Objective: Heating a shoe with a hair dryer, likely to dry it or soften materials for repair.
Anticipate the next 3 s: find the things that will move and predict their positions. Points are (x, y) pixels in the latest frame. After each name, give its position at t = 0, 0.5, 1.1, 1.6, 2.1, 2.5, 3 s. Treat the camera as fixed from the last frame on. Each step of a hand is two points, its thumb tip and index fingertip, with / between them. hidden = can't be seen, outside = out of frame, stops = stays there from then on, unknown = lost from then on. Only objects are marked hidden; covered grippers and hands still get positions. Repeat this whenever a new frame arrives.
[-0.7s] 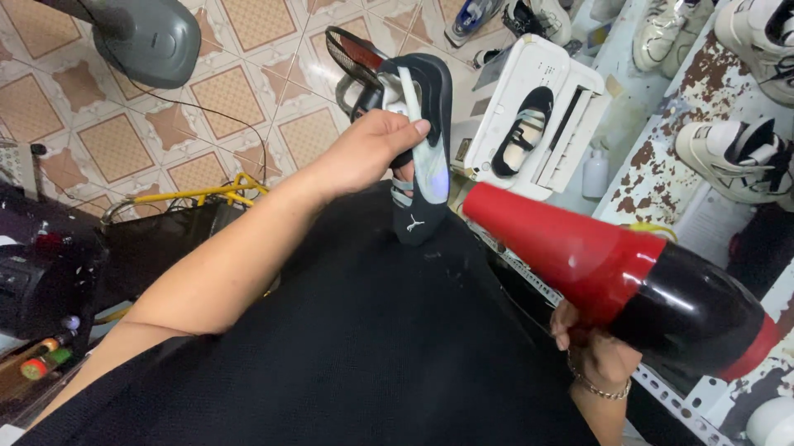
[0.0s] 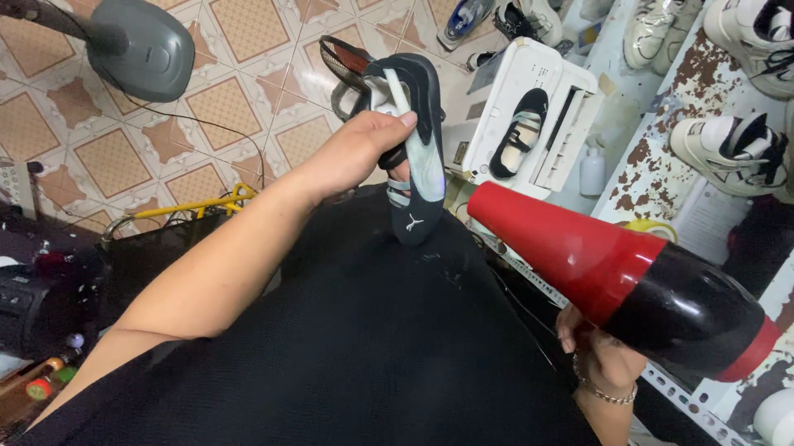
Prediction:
black Puma shoe with pale stripe: (416, 149) (425, 145) (430, 149) (432, 151) (433, 152) (394, 156) (334, 182)
red and black hair dryer: (627, 279) (627, 277) (628, 283) (634, 277) (606, 258) (635, 192) (635, 172)
left hand: (413, 116)/(426, 161) (411, 95)/(441, 114) (403, 96)/(429, 145) (411, 104)/(435, 127) (407, 110)/(433, 125) (377, 130)/(392, 130) (327, 169)/(319, 161)
right hand: (601, 329)/(590, 296) (606, 323)/(582, 301) (602, 339)/(575, 308) (637, 311)/(582, 281) (568, 299)/(568, 284) (591, 219)/(585, 233) (600, 189)/(622, 202)

